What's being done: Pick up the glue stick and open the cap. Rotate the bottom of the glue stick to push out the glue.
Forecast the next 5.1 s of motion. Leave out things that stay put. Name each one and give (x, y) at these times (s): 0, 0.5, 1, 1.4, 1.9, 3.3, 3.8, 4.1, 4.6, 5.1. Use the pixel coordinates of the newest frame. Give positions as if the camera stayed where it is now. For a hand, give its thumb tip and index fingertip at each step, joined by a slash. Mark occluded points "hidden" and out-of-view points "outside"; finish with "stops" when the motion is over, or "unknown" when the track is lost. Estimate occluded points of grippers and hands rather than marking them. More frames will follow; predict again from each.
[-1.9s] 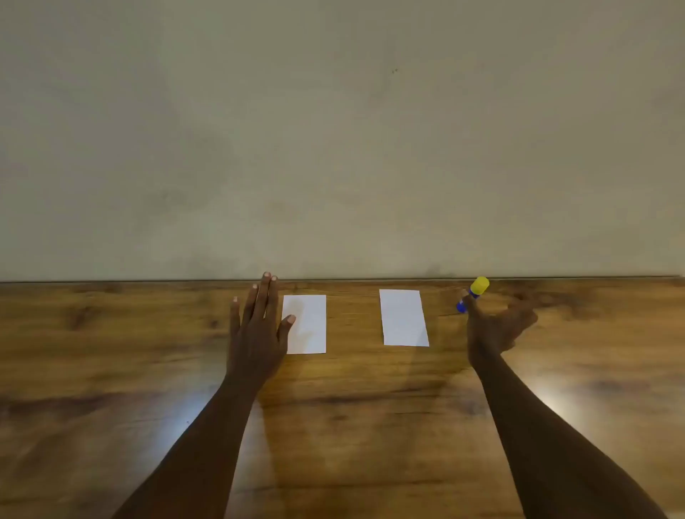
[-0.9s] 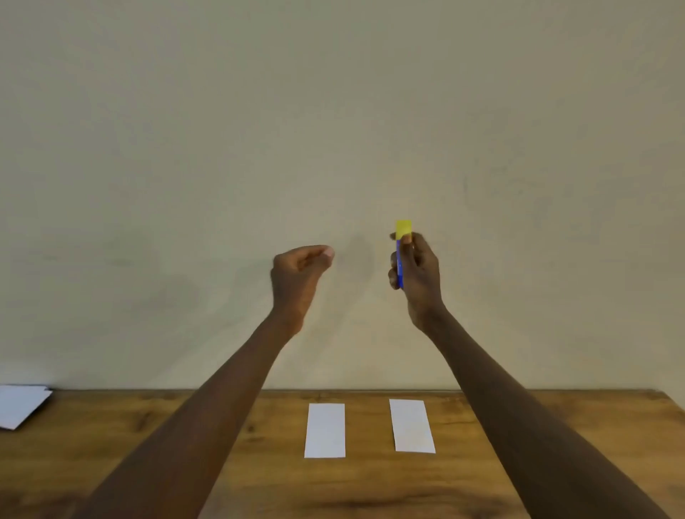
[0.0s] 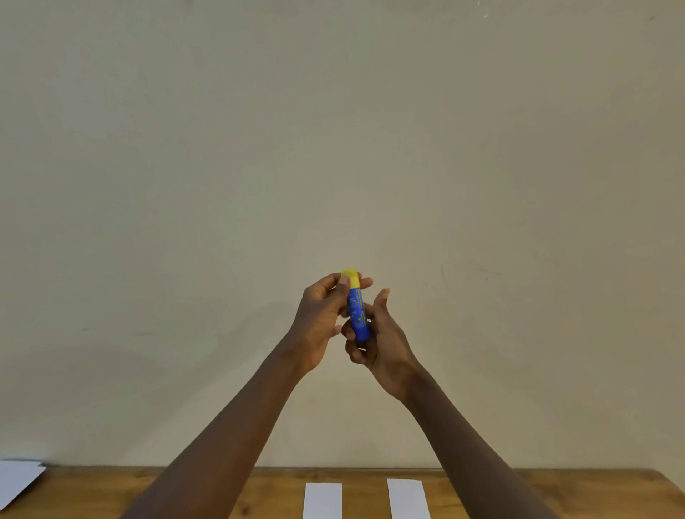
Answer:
blue glue stick: (358, 310) (369, 327) (387, 341) (379, 359) (393, 376) (386, 377) (386, 378) (385, 383) (386, 383) (386, 390)
yellow glue stick cap: (351, 278) (365, 296) (374, 311) (373, 329) (345, 357) (366, 372) (366, 372) (364, 376) stops
left hand: (350, 272)/(367, 276) (363, 290)/(380, 299) (375, 305)/(382, 316) (374, 323)/(389, 336) (362, 349)/(363, 345) (384, 363)/(396, 365) (382, 363)/(395, 365) (380, 367)/(393, 370) stops
right hand: (376, 288)/(340, 317) (373, 328)/(353, 352) (377, 346)/(375, 344) (388, 359)/(364, 371) (387, 382)/(377, 379) (390, 392)/(378, 393) (389, 398)/(381, 402) (384, 405)/(380, 400) (391, 406)/(384, 412) (397, 411)/(379, 416)

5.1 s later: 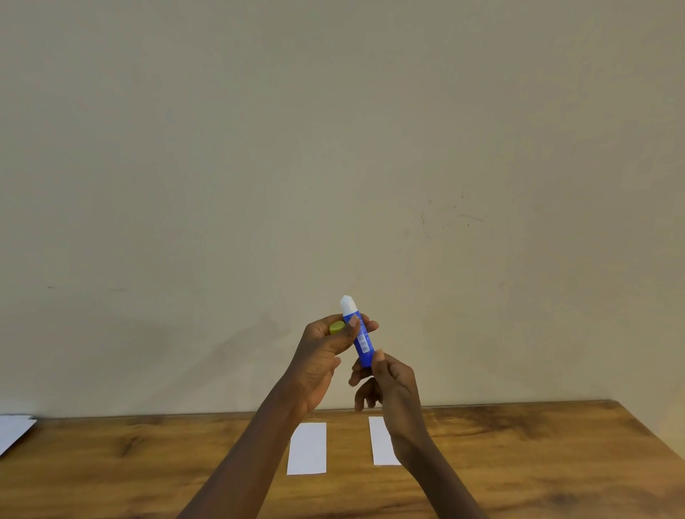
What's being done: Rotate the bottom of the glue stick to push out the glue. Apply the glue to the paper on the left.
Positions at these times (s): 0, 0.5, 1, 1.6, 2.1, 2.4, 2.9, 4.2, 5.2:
blue glue stick: (360, 334) (360, 341) (362, 339) (355, 350) (352, 374) (349, 387) (333, 435) (326, 455) (314, 467)
yellow glue stick cap: (337, 326) (335, 335) (340, 334) (333, 347) (331, 371) (332, 392) (287, 467) hidden hidden
left hand: (354, 317)/(367, 318) (354, 325)/(367, 325) (360, 326)/(374, 326) (354, 338)/(366, 339) (352, 364)/(362, 365) (355, 388)/(366, 388) (299, 455)/(300, 454) (308, 496)/(275, 487) (302, 499)/(276, 486)
right hand: (371, 354)/(352, 358) (370, 358)/(356, 361) (356, 362)/(354, 359) (366, 362)/(354, 354) (365, 383)/(356, 367) (356, 388)/(355, 382) (313, 435)/(321, 436) (317, 454)/(324, 435) (299, 475)/(302, 470)

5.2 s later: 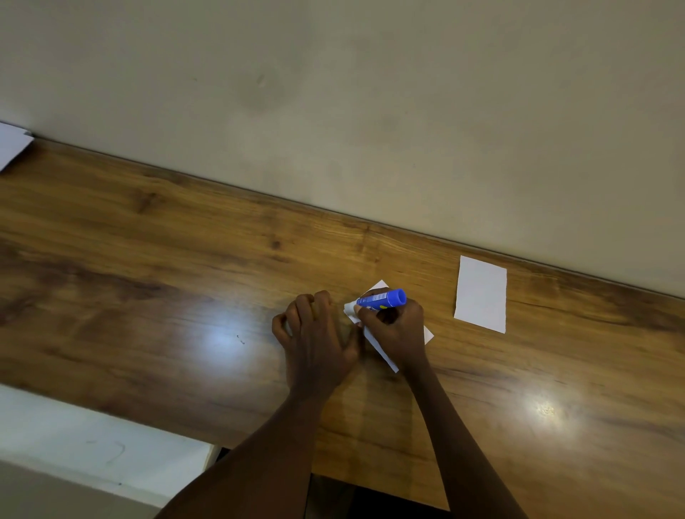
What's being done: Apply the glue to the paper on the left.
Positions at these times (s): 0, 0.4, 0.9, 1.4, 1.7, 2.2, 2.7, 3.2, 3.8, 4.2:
blue glue stick: (377, 303) (379, 304) (412, 288) (429, 327) (422, 338) (451, 341) (418, 286) (380, 303) (391, 296) (415, 284)
small white paper: (379, 340) (379, 340) (379, 340) (379, 340) (395, 321) (412, 310) (384, 311) (381, 322) stops
right hand: (355, 306)/(360, 302) (357, 310)/(363, 303) (393, 290)/(402, 280) (406, 333)/(429, 309) (383, 330)/(421, 313) (410, 328)/(455, 315) (390, 304)/(406, 271) (356, 304)/(364, 308) (371, 302)/(374, 294) (395, 285)/(401, 277)

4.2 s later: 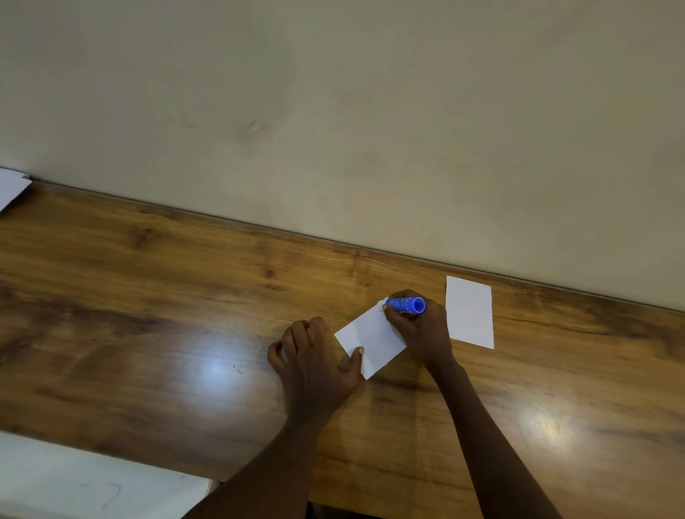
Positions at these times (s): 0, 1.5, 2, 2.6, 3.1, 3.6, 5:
blue glue stick: (404, 305) (425, 367) (422, 312) (395, 303) (369, 316) (376, 311) (432, 363)
right hand: (384, 307)/(390, 299) (377, 347)/(430, 342) (395, 337)/(407, 299) (373, 300)/(374, 307) (352, 317)/(353, 316) (360, 316)/(366, 312) (388, 351)/(437, 341)

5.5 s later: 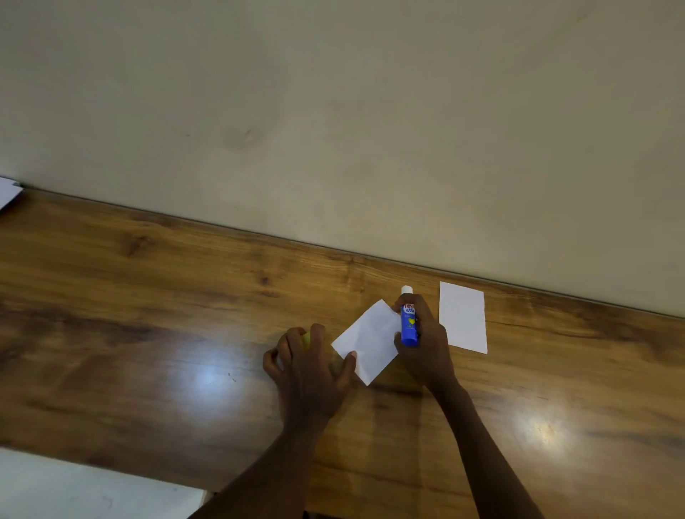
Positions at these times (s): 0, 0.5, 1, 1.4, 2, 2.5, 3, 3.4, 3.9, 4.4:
blue glue stick: (409, 318) (372, 333) (374, 328) (408, 304) (405, 331) (441, 329) (448, 319) (432, 339) (420, 348) (437, 349)
small white paper: (372, 341) (371, 347) (371, 347) (371, 347) (371, 347) (378, 341) (382, 337) (380, 348) (369, 357) (372, 359)
left hand: (350, 357)/(319, 337) (348, 357)/(318, 339) (350, 357)/(321, 339) (350, 356)/(322, 337) (349, 359)/(321, 337) (351, 356)/(321, 338) (350, 348)/(321, 337) (340, 346)/(321, 340) stops
right hand: (386, 331)/(398, 302) (358, 331)/(356, 327) (357, 328)/(363, 326) (392, 302)/(395, 294) (388, 338)/(401, 314) (406, 324)/(431, 309) (415, 320)/(440, 302) (416, 335)/(432, 320) (396, 348)/(420, 331) (415, 341)/(430, 328)

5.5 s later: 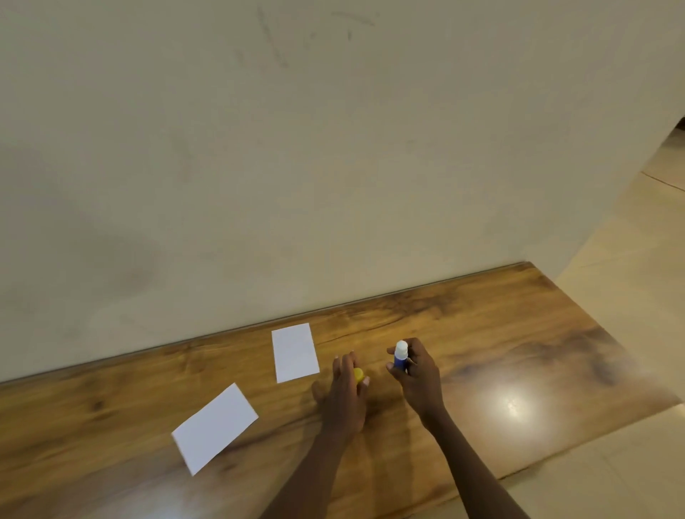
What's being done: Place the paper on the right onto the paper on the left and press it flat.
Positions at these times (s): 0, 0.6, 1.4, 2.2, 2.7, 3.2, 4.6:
small white paper: (215, 428) (215, 428) (215, 428) (192, 447) (131, 461) outside outside
small white paper: (295, 353) (295, 353) (293, 348) (241, 391) (252, 399) (232, 412) (231, 427)
left hand: (361, 371)/(352, 351) (348, 369)/(331, 341) (278, 365)/(280, 361) (192, 431)/(196, 394) (187, 414)/(197, 403) (174, 437)/(173, 411) (204, 432)/(203, 421)
right hand: (386, 367)/(393, 352) (426, 373)/(435, 337) (295, 348)/(307, 347) (249, 365)/(246, 371) (262, 374)/(259, 379) (240, 387)/(239, 391) (246, 424)/(244, 407)

